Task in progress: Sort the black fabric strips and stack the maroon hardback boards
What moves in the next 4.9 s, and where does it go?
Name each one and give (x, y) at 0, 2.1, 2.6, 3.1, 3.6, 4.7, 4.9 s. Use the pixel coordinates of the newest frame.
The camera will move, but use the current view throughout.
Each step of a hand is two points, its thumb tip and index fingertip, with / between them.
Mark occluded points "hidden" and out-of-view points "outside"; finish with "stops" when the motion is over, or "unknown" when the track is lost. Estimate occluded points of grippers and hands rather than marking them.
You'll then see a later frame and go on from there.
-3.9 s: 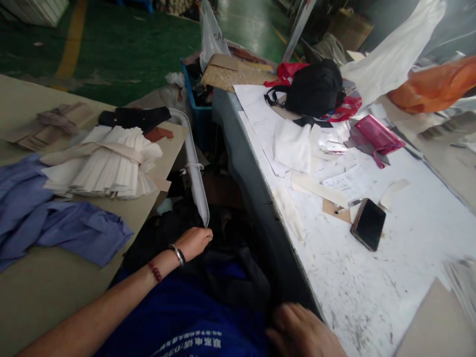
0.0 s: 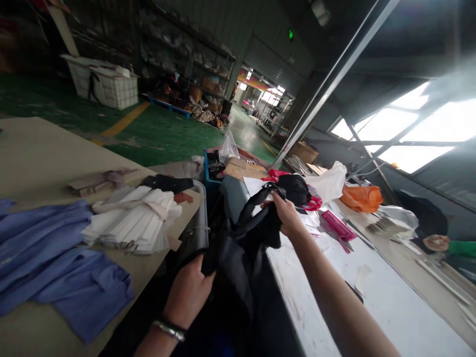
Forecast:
bunch of black fabric strips: (239, 248) (256, 251) (243, 257) (228, 265) (200, 278) (210, 257) (230, 234)
left hand: (213, 266)/(216, 260) (194, 261)/(204, 257) unknown

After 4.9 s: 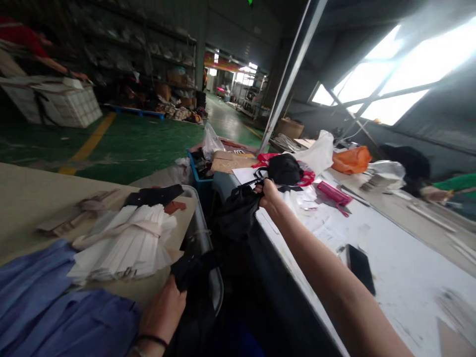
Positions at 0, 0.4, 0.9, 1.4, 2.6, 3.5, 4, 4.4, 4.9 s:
bunch of black fabric strips: (227, 233) (244, 253) (265, 306) (249, 320) (246, 346) (242, 349) (238, 338) (241, 336) (242, 334)
left hand: (179, 286)/(179, 284) (186, 275)/(187, 264) (188, 291)/(193, 274) (205, 317)/(215, 307) (234, 351)/(227, 343) outside/(235, 347) (232, 344)/(230, 350) (226, 330)/(223, 330) (208, 292)/(205, 288)
right hand: (260, 173)/(255, 178) (289, 213)/(299, 218) (311, 259)/(316, 273) (264, 299)/(252, 267) (259, 321)/(253, 307) (250, 352)/(246, 345) (249, 352)/outside (253, 321)/(247, 322) (273, 324)/(266, 317)

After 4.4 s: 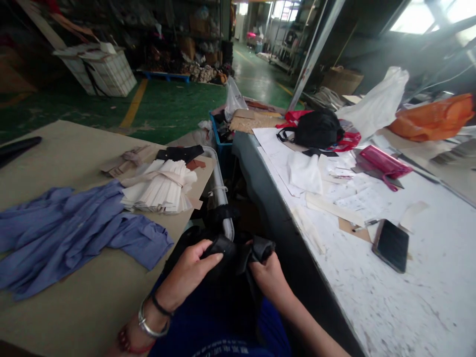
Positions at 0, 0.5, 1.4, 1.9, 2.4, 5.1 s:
bunch of black fabric strips: (237, 263) (239, 263) (304, 185) (371, 97) (335, 142) (175, 204)
left hand: (223, 255)/(222, 256) (211, 226)/(211, 225) (300, 195)/(304, 191) (353, 87)/(326, 63) (325, 142)/(314, 150) unknown
right hand: (249, 255)/(244, 256) (269, 263)/(264, 257) (314, 175)/(311, 179) (464, 17)/(422, 43) (348, 115)/(340, 127) (202, 179)/(203, 199)

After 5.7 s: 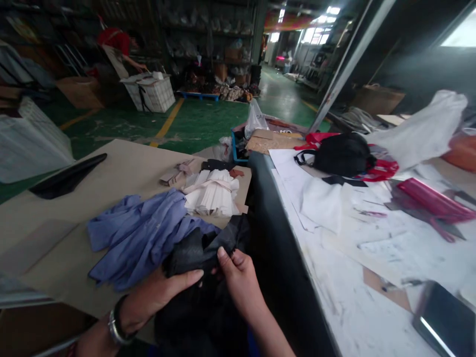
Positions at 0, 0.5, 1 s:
bunch of black fabric strips: (205, 278) outside outside
left hand: (205, 268)/(211, 257) outside outside
right hand: (219, 247)/(215, 269) (348, 346)/(322, 317) outside

